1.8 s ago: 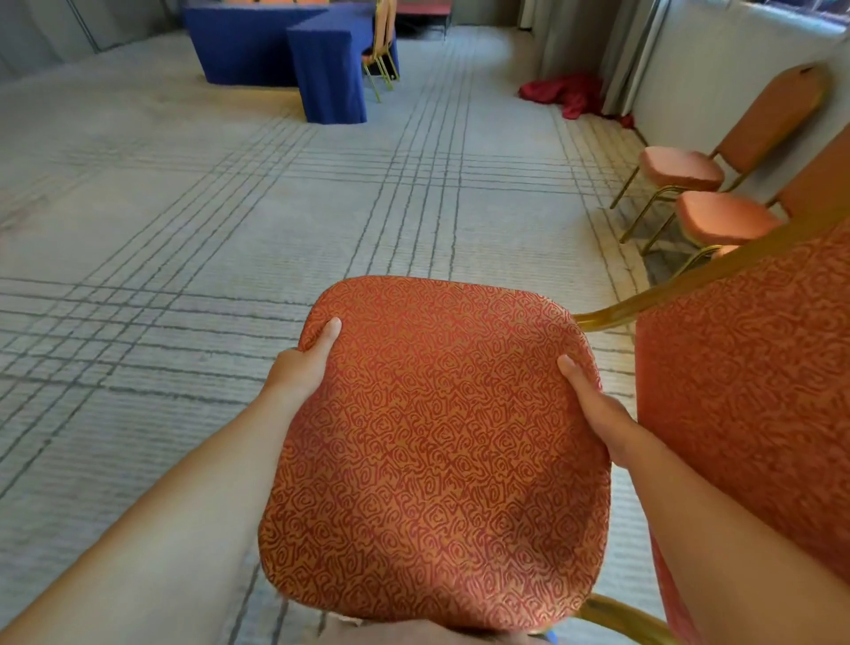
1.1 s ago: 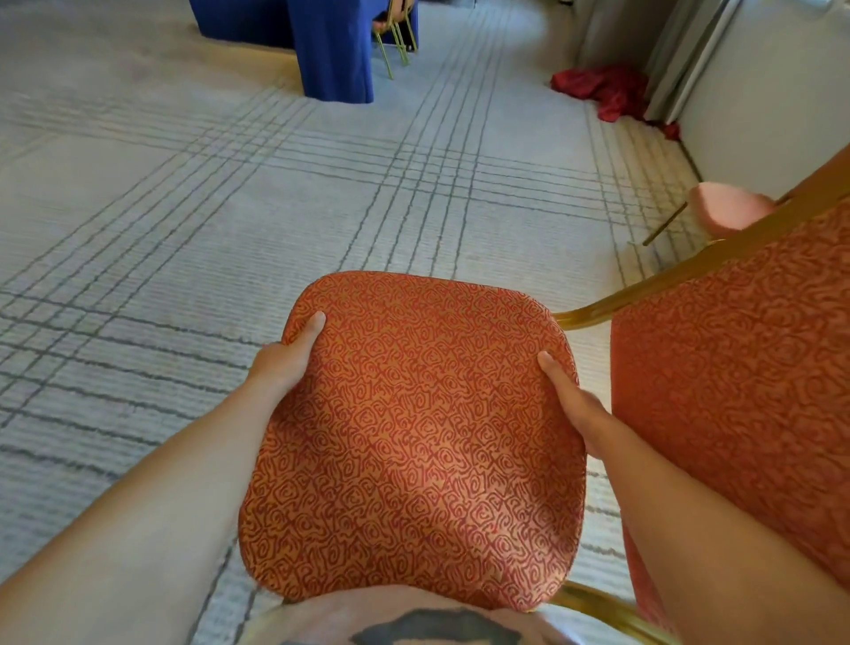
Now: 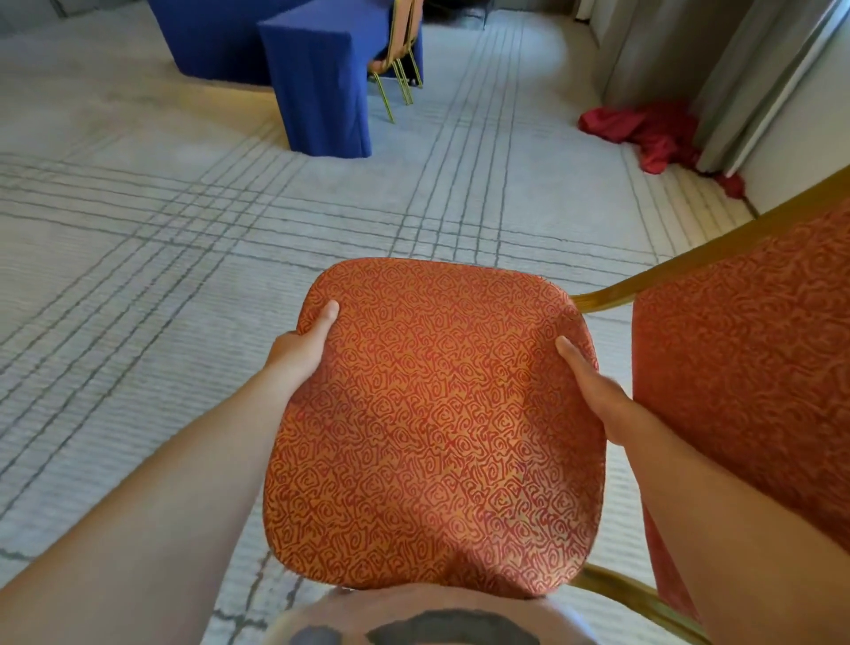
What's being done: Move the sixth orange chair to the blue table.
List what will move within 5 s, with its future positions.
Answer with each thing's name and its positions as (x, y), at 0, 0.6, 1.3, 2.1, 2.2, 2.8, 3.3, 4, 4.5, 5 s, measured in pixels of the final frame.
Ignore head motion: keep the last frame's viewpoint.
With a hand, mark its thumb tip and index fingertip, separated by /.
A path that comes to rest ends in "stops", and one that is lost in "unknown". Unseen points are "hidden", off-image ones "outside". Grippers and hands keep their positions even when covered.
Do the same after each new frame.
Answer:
orange chair with gold frame: (491, 426) (427, 227) (440, 116) (423, 46) (423, 43) (434, 28) (430, 28) (428, 66) (428, 91) (428, 93)
left hand: (333, 299)/(312, 340) (336, 140)/(321, 181) (378, 52)/(365, 86) outside/(374, 19) outside/(376, 17) outside/(388, 8) outside/(392, 11) (400, 38)/(394, 52) (403, 60)/(396, 76) (402, 65)/(394, 77)
right hand: (558, 332)/(555, 368) (465, 166)/(472, 210) (467, 66)/(473, 108) (445, 7)/(451, 47) (444, 4)/(451, 42) outside/(454, 26) outside/(449, 25) (441, 42)/(443, 61) (441, 72)/(444, 88) (443, 77)/(446, 89)

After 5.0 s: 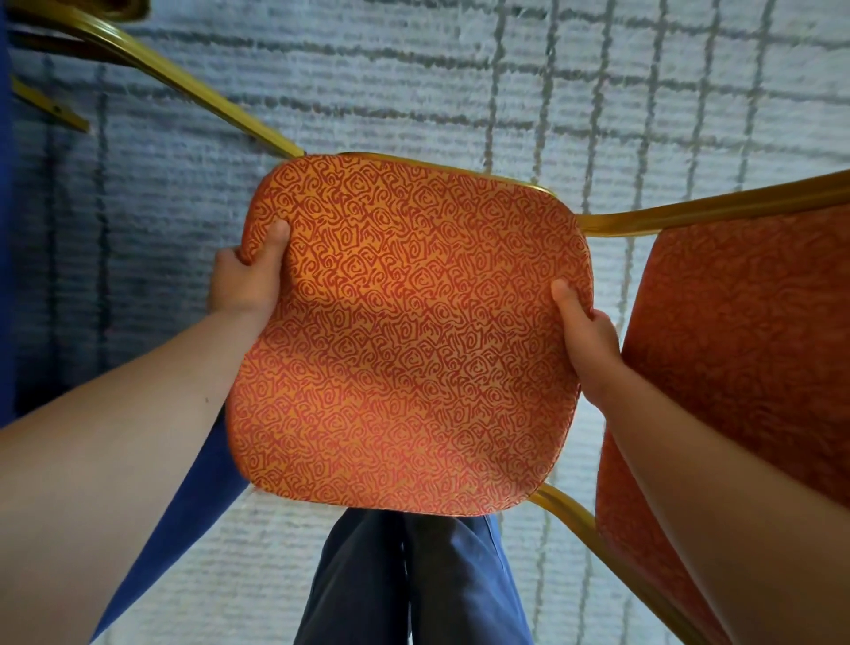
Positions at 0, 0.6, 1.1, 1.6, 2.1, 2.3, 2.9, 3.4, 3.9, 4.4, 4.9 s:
orange chair with gold frame: (467, 343) (533, 366) (533, 366) (533, 366) (533, 366) (533, 366) (531, 351) (513, 335) (490, 336) (371, 311) (242, 277)
left hand: (279, 217)/(259, 253) (334, 345)/(302, 320) unknown
right hand: (556, 281)/(563, 305) (633, 420)/(658, 357) unknown

